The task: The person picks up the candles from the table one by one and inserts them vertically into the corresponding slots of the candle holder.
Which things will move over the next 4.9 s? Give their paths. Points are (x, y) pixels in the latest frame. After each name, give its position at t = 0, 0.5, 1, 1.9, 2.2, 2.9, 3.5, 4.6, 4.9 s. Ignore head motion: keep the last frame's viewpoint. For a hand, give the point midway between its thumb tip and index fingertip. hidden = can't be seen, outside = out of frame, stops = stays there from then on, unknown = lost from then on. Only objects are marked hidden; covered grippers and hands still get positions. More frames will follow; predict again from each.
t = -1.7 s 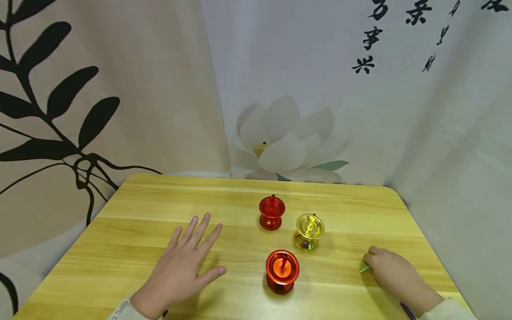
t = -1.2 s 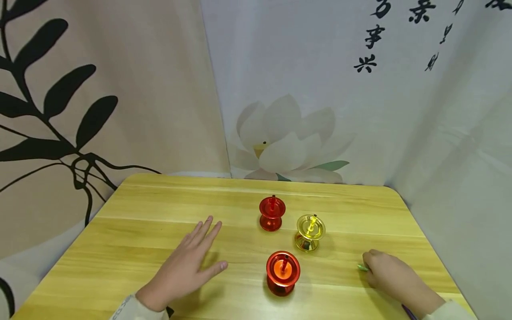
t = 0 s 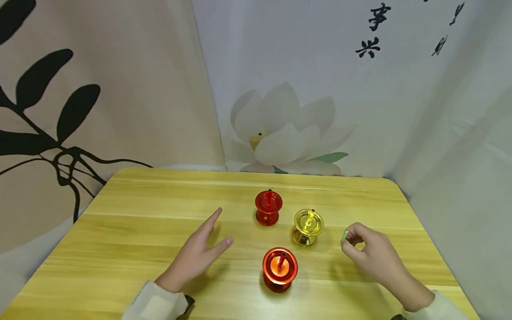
thin green candle: (345, 236) (331, 225) (321, 215) (296, 197) (289, 192) (276, 183) (271, 191) stops
left hand: (222, 222) (239, 213) (255, 205) (263, 200) (264, 200) (263, 200) (263, 201) (264, 214) (276, 223)
right hand: (340, 242) (325, 231) (314, 221) (291, 204) (283, 198) (270, 189) (268, 193) (300, 204) (310, 210)

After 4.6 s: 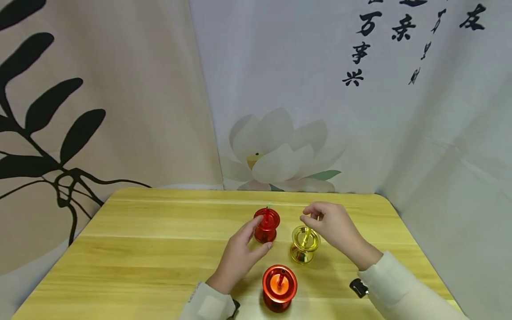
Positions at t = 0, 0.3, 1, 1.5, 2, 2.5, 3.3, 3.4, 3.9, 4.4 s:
thin purple candle: hidden hidden (409, 318) (409, 318) outside outside (374, 277) (371, 276) (357, 266) (344, 245)
left hand: (263, 229) (275, 238) (289, 237) (295, 237) (297, 235) (302, 235) unknown
right hand: (297, 218) (307, 224) (348, 260) (393, 303) (403, 313) (405, 313) (365, 273) (363, 271) (346, 261) (329, 245)

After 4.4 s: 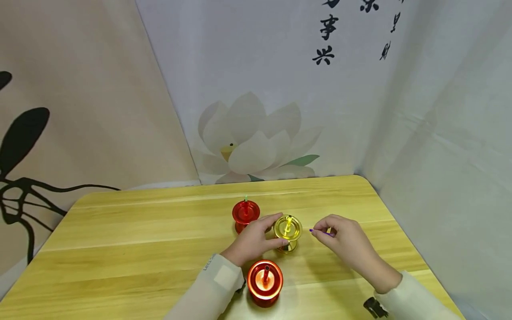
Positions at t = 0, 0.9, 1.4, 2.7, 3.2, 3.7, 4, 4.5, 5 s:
thin purple candle: (322, 233) (299, 212) (290, 210) stops
thin blue candle: (395, 302) (395, 302) (395, 302) (395, 302) (395, 302) (395, 302) (392, 302) (375, 288) (336, 284)
left hand: (281, 226) (281, 226) (280, 226) (262, 243) (265, 259) (268, 273) stops
right hand: (308, 234) (287, 216) (281, 217) (304, 234) (330, 255) (358, 281) (380, 297) (370, 291) (332, 280)

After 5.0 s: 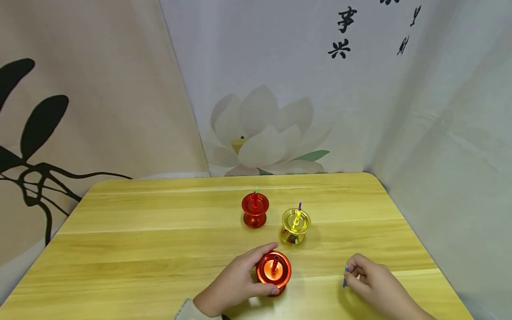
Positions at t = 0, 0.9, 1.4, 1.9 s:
thin blue candle: (346, 277) (304, 258) (288, 251) (277, 250)
right hand: (340, 274) (301, 258) (286, 252) (278, 250)

